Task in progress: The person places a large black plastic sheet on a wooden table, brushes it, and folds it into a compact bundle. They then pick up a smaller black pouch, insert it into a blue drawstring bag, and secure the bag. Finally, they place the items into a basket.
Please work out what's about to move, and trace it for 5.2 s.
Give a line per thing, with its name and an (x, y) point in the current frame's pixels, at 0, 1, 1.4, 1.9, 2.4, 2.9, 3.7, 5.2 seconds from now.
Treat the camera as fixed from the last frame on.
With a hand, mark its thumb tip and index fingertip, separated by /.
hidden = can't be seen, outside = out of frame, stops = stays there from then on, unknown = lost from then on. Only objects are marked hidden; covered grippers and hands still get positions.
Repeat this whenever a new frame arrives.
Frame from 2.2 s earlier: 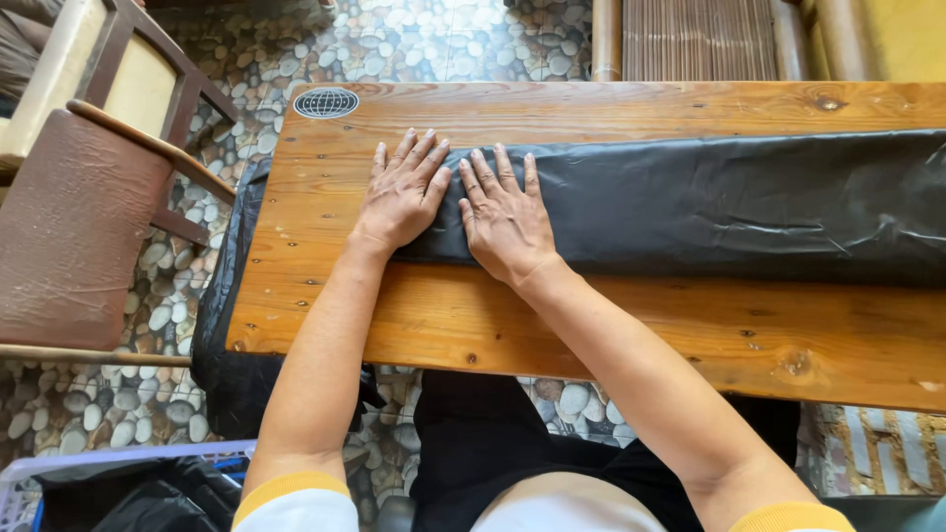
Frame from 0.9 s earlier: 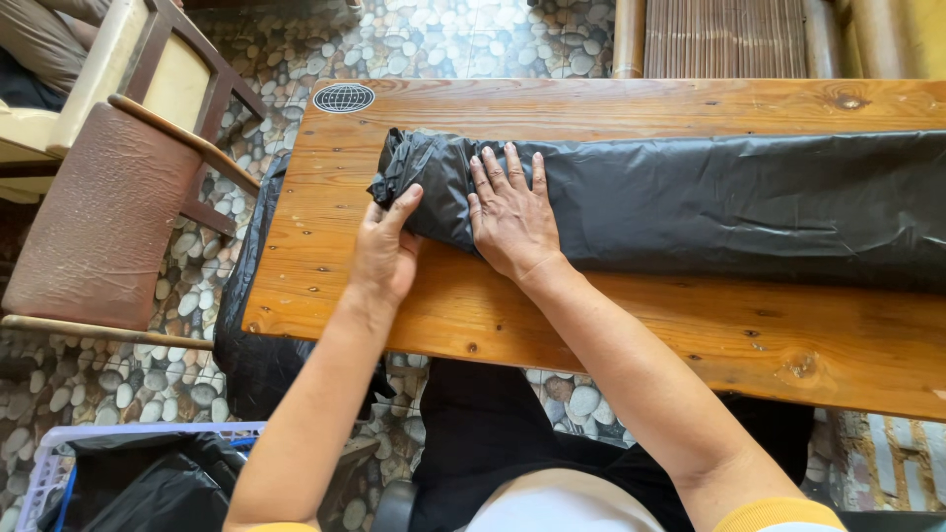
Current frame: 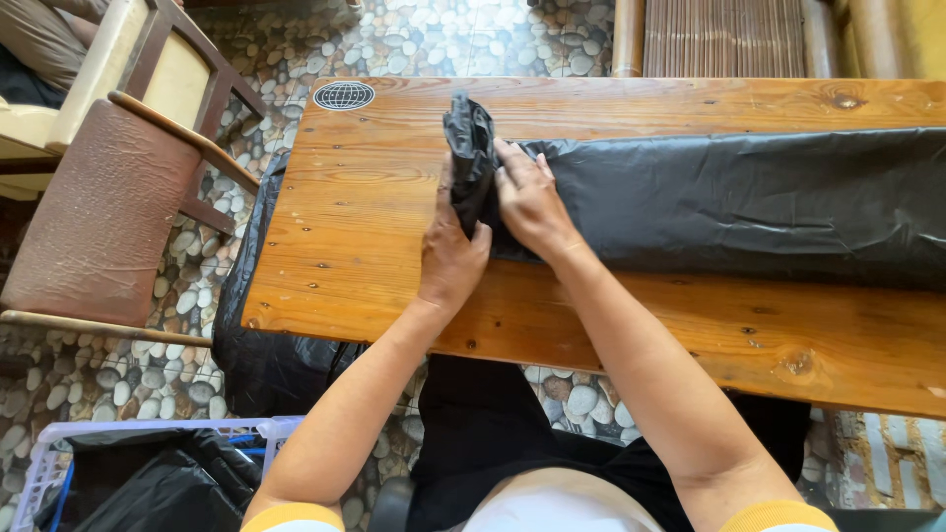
large black plastic sheet: (695, 202) (705, 210) (715, 213) (728, 211) (732, 211) (739, 214) (742, 211) (808, 210)
left hand: (482, 216)/(450, 166) (508, 222)/(523, 182) (492, 234)/(501, 171) (517, 183)/(518, 139) (537, 194)/(547, 148) (541, 197)/(549, 157) (522, 188)/(496, 174) (612, 228)/(601, 155)
right hand: (499, 172)/(493, 139) (515, 164)/(505, 126) (522, 170)/(520, 139) (526, 173)/(526, 143) (576, 161)/(563, 117) (557, 146)/(567, 109) (544, 172)/(553, 135) (650, 144)/(632, 156)

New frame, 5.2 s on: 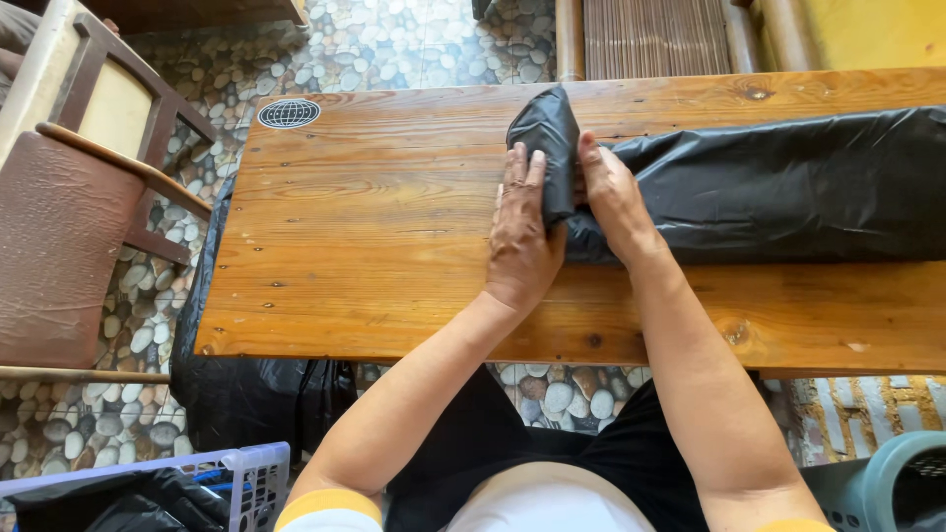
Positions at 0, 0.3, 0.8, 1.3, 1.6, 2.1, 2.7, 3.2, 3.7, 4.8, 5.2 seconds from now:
large black plastic sheet: (727, 192) (738, 190) (733, 190) (756, 199) (759, 199) (763, 197) (738, 185) (738, 183) (727, 186) (715, 188) (712, 184)
left hand: (557, 224)/(537, 155) (570, 230)/(572, 165) (569, 253)/(577, 174) (600, 161)/(592, 126) (593, 174)/(584, 143) (585, 167)/(584, 127) (548, 164)/(513, 164) (588, 176)/(581, 143) (586, 194)/(610, 157) (635, 211)/(621, 158) (631, 213)/(618, 162)
right hand: (583, 142)/(570, 155) (572, 149)/(578, 140) (590, 172)/(604, 116) (593, 185)/(600, 141) (592, 190)/(596, 149) (579, 223)/(589, 179) (569, 223)/(579, 184) (591, 201)/(595, 170) (623, 186)/(634, 152) outside (885, 193)/(876, 224)

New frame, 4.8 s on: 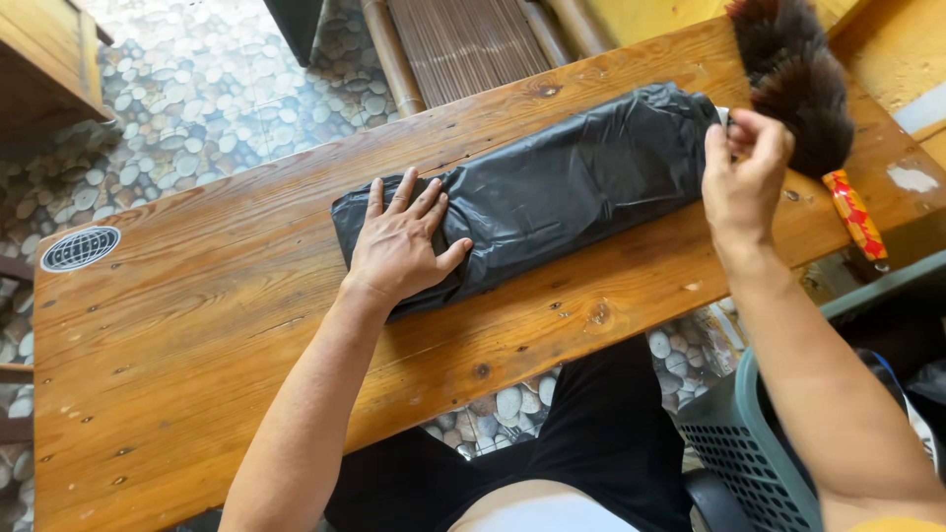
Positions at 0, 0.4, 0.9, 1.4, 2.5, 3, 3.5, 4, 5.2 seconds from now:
large black plastic sheet: (532, 197) (532, 190) (536, 190) (508, 201) (481, 215) (477, 209) (483, 209) (493, 209) (441, 229)
left hand: (470, 241)/(444, 192) (471, 242)/(445, 195) (470, 242)/(445, 196) (468, 243)/(444, 196) (473, 245)/(443, 194) (472, 246)/(532, 212) (482, 244)/(527, 217) (493, 245)/(532, 216) (453, 179)/(441, 174)
right hand: (711, 131)/(726, 119) (661, 159)/(671, 180) (623, 163)/(647, 157) (637, 176)/(646, 130) (540, 202)/(536, 166) (538, 212)/(535, 168) (592, 183)/(617, 149) (585, 188)/(605, 176) (522, 245)/(483, 213)

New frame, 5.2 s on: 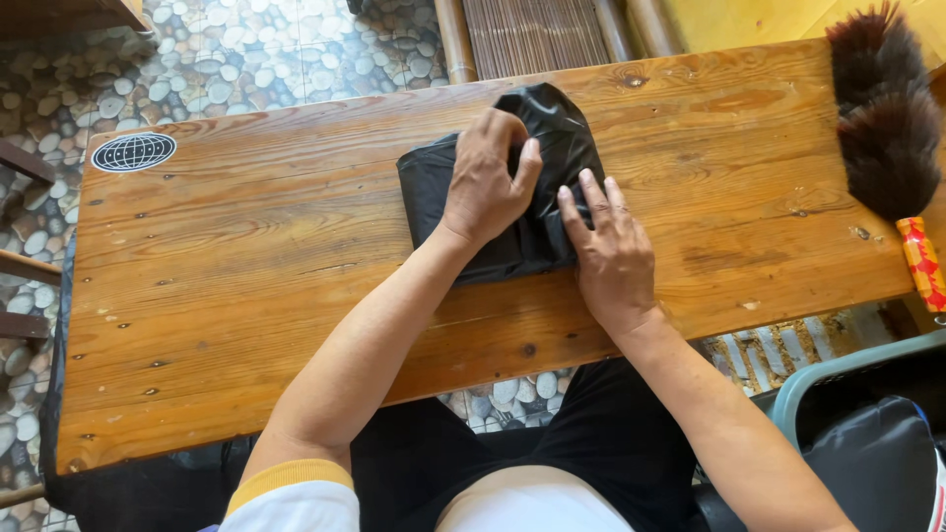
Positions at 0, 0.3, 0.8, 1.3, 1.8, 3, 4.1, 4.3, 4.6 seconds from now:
large black plastic sheet: (514, 199) (508, 192) (510, 191) (477, 189) (448, 202) (485, 190) (501, 248) (508, 254) (515, 251)
left hand: (541, 150)/(528, 142) (547, 164)/(526, 141) (522, 147)/(497, 128) (466, 109)/(447, 103) (409, 173)/(355, 188) (466, 179)/(412, 170) (510, 233)/(481, 217) (517, 236)/(489, 218) (521, 230)/(487, 212)
right hand: (591, 232)/(562, 191) (583, 234)/(558, 194) (545, 222)/(586, 158) (480, 252)/(510, 197) (496, 250)/(478, 204) (481, 273)/(507, 195) (470, 190)/(516, 197) (477, 184)/(500, 197) (471, 209)/(506, 155)

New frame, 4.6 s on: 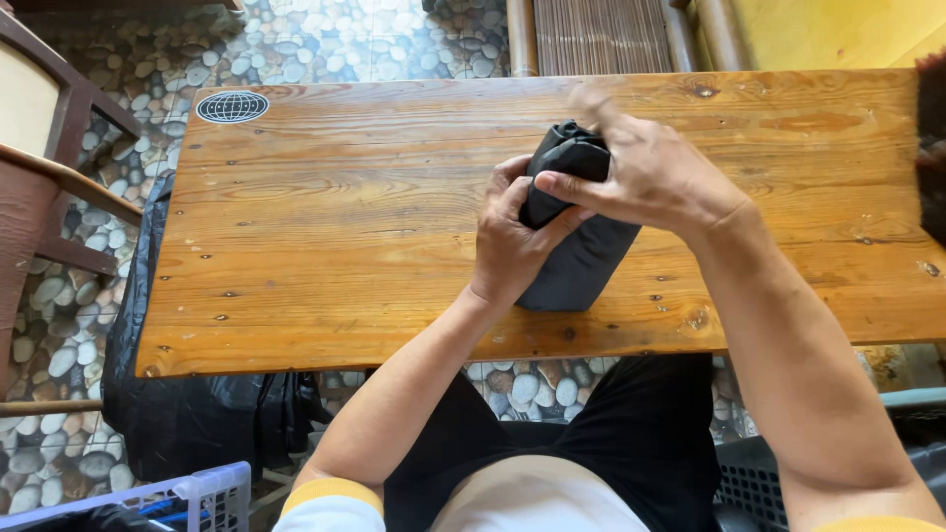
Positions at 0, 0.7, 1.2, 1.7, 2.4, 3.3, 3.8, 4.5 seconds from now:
large black plastic sheet: (576, 229) (596, 193) (605, 195) (606, 212) (598, 219) (579, 213) (590, 219) (581, 205)
left hand: (586, 209)/(554, 190) (558, 228)/(523, 207) (563, 189)/(514, 161) (565, 187)/(545, 182) (555, 149)/(532, 195) (550, 144)/(520, 190) (534, 135)/(534, 180) (516, 150)/(517, 184)
right hand: (543, 182)/(580, 138) (642, 111)/(649, 146) (685, 149)/(667, 190) (670, 162)/(665, 192) (658, 178)/(649, 207) (560, 182)/(585, 160) (548, 162)/(575, 176) (537, 135)/(565, 163)

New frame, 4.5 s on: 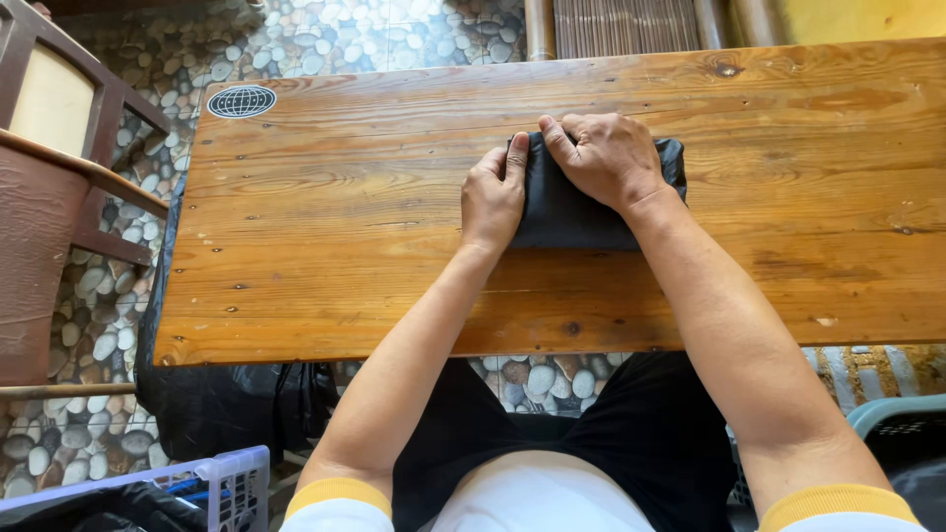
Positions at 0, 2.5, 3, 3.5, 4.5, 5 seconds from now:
large black plastic sheet: (588, 195) hidden hidden (558, 187) (664, 197) (660, 191)
black pouch with blue zipper: hidden outside outside (20, 257) (447, 188) (478, 200)
left hand: (519, 139)/(523, 173) outside outside outside (547, 224)/(526, 203) (546, 158)/(538, 172)

